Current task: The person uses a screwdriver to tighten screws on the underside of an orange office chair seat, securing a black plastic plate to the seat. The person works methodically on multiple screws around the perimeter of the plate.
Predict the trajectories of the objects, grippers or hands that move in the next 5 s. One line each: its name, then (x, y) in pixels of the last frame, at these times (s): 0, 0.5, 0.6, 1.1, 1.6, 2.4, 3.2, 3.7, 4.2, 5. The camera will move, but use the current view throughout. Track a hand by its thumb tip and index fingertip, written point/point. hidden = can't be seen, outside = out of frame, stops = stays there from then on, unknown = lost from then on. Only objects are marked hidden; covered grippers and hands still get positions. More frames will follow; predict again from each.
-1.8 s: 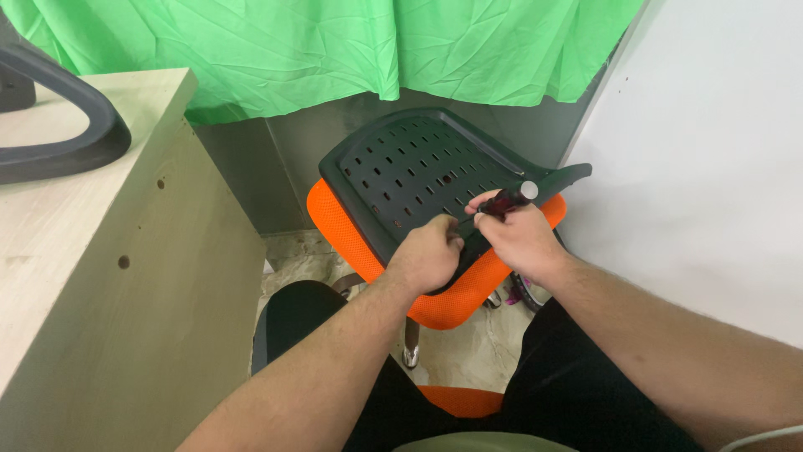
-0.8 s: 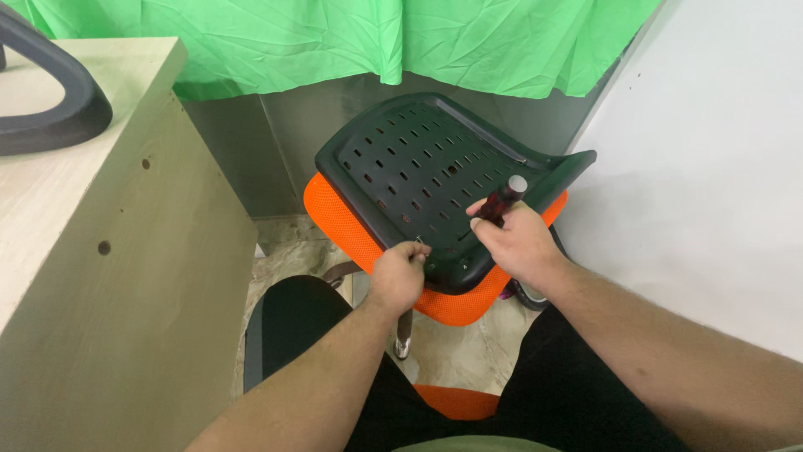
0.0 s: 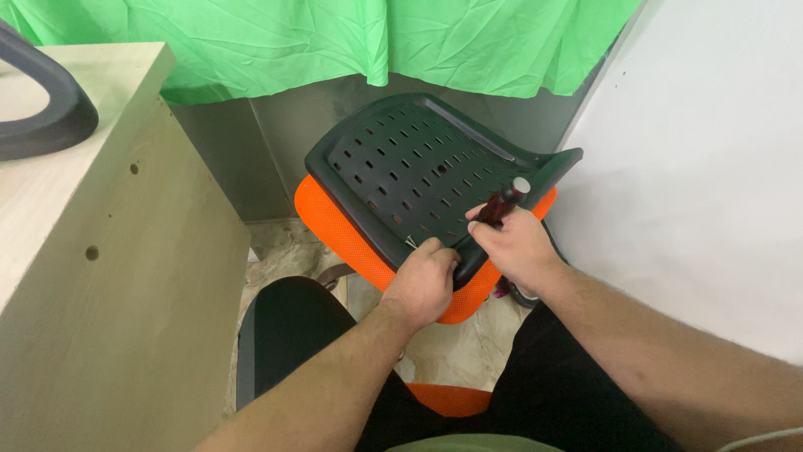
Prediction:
screwdriver with dark red handle: (498, 207) (500, 205) (500, 207) (502, 208) (506, 196) (505, 180) (485, 183) (470, 187) stops
left hand: (450, 269)/(459, 262) (451, 265)/(452, 261) (451, 266)/(452, 261) (457, 266)/(455, 253) (467, 267)/(457, 264) (463, 268)/(457, 260) (457, 264)/(451, 258) (455, 272)/(447, 267) stops
right hand: (474, 227)/(470, 219) (476, 223)/(470, 220) (475, 224)/(471, 219) (478, 226)/(470, 220) (485, 215)/(486, 197) (483, 198)/(506, 169) (471, 199)/(479, 178) (484, 176)/(467, 122) (470, 174)/(459, 133) (474, 163)/(459, 133)

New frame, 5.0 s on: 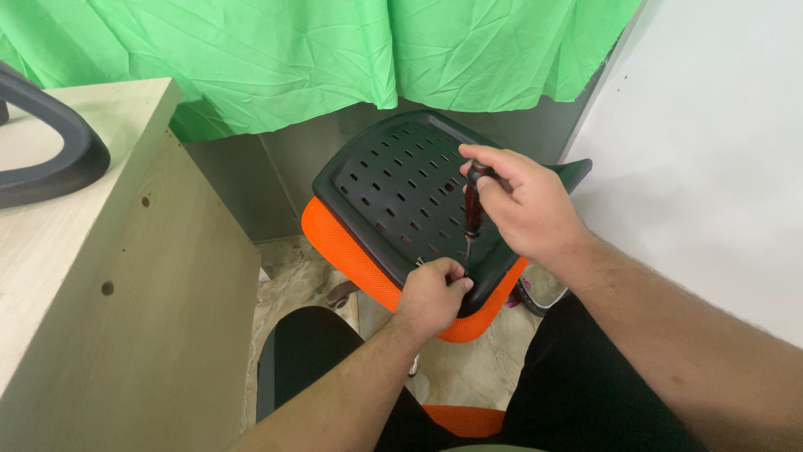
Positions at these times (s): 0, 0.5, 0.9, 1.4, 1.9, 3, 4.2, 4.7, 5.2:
left hand: (467, 286)/(459, 283) (469, 282)/(463, 276) (469, 283)/(458, 283) (467, 281)/(457, 277) (465, 284)/(459, 280) (490, 224)/(474, 212) (480, 216)/(477, 204) (486, 224)/(469, 210) (488, 225)/(471, 204)
right hand: (480, 180)/(462, 151) (483, 186)/(472, 157) (488, 185)/(479, 158) (478, 187)/(469, 164) (482, 177)/(454, 151) (488, 166)/(485, 160) (485, 169)/(467, 161) (482, 166)/(478, 158) (484, 171)/(471, 161)

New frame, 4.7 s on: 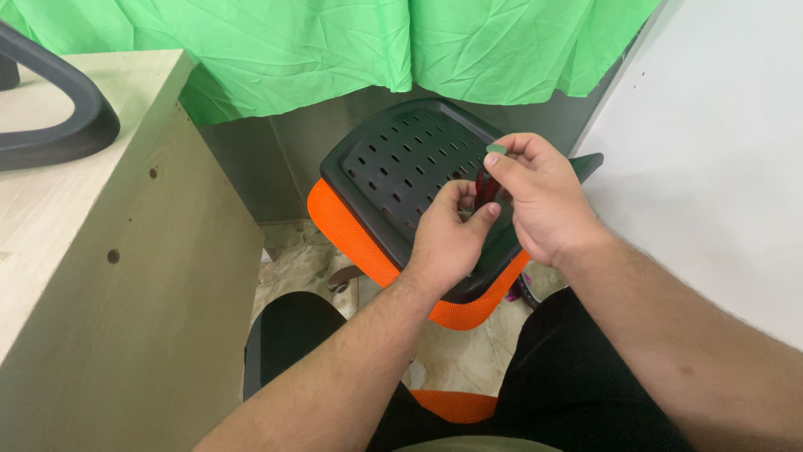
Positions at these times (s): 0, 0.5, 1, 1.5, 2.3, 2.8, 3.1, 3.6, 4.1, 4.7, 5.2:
left hand: (494, 210)/(477, 196) (496, 211)/(479, 190) (479, 271)/(469, 268) (470, 274)/(463, 274) (471, 268)/(467, 260) (473, 265)/(468, 257) (470, 270)/(465, 263) (468, 267)/(468, 261) (470, 270)/(463, 266) (471, 271)/(463, 264) (469, 262)/(470, 257)
right hand: (493, 151)/(490, 142) (495, 156)/(482, 146) (484, 179)/(473, 154) (498, 163)/(477, 135) (487, 171)/(475, 151) (512, 162)/(488, 137) (514, 167)/(485, 146) (491, 173)/(478, 149) (509, 169)/(485, 145) (498, 163)/(474, 141) (486, 170)/(474, 143)

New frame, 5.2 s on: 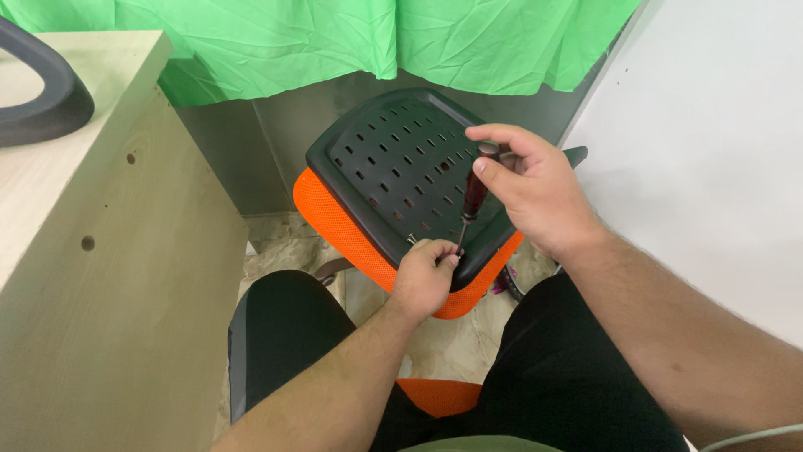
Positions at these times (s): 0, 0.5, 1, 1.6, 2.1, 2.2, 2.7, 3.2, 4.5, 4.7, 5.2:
right hand: (478, 163)/(466, 136) (494, 155)/(472, 138) (491, 157)/(469, 134) (493, 151)/(468, 133) (477, 163)/(464, 134) (486, 157)/(466, 137) (481, 165)/(468, 136) (500, 160)/(473, 140) (493, 158)/(470, 141) stops

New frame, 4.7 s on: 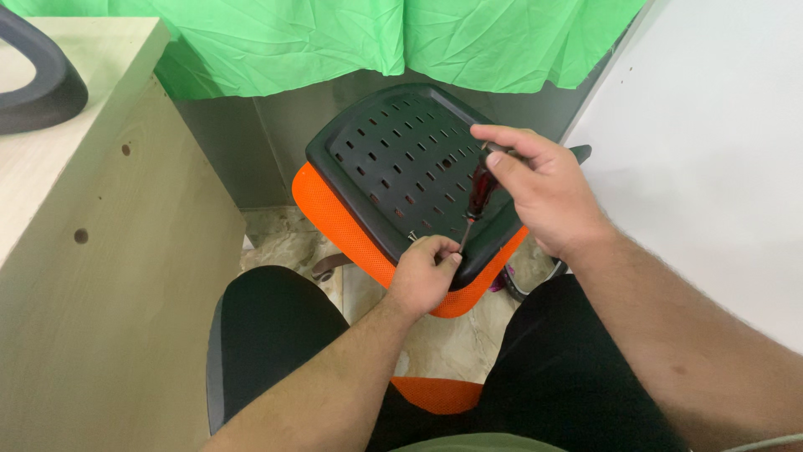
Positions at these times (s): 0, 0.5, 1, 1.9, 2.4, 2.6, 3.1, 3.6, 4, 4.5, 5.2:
right hand: (490, 158)/(472, 133) (492, 160)/(480, 129) (504, 160)/(479, 138) (489, 159)/(471, 138) (497, 156)/(481, 134) (510, 159)/(481, 136) (492, 165)/(478, 142) (503, 166)/(482, 144) stops

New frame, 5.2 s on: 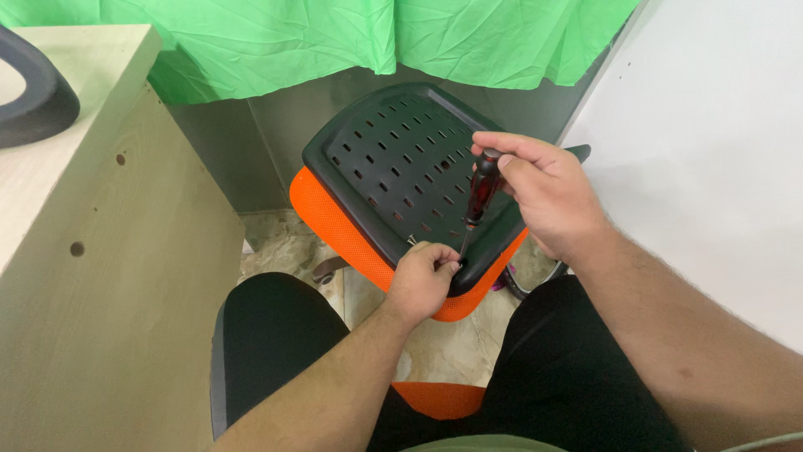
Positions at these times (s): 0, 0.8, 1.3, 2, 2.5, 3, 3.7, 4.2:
right hand: (498, 161)/(477, 143) (489, 167)/(475, 143) (498, 160)/(474, 147) (486, 162)/(474, 143) (496, 162)/(471, 148) (482, 167)/(468, 147) (488, 162)/(464, 144) (477, 167)/(466, 137)

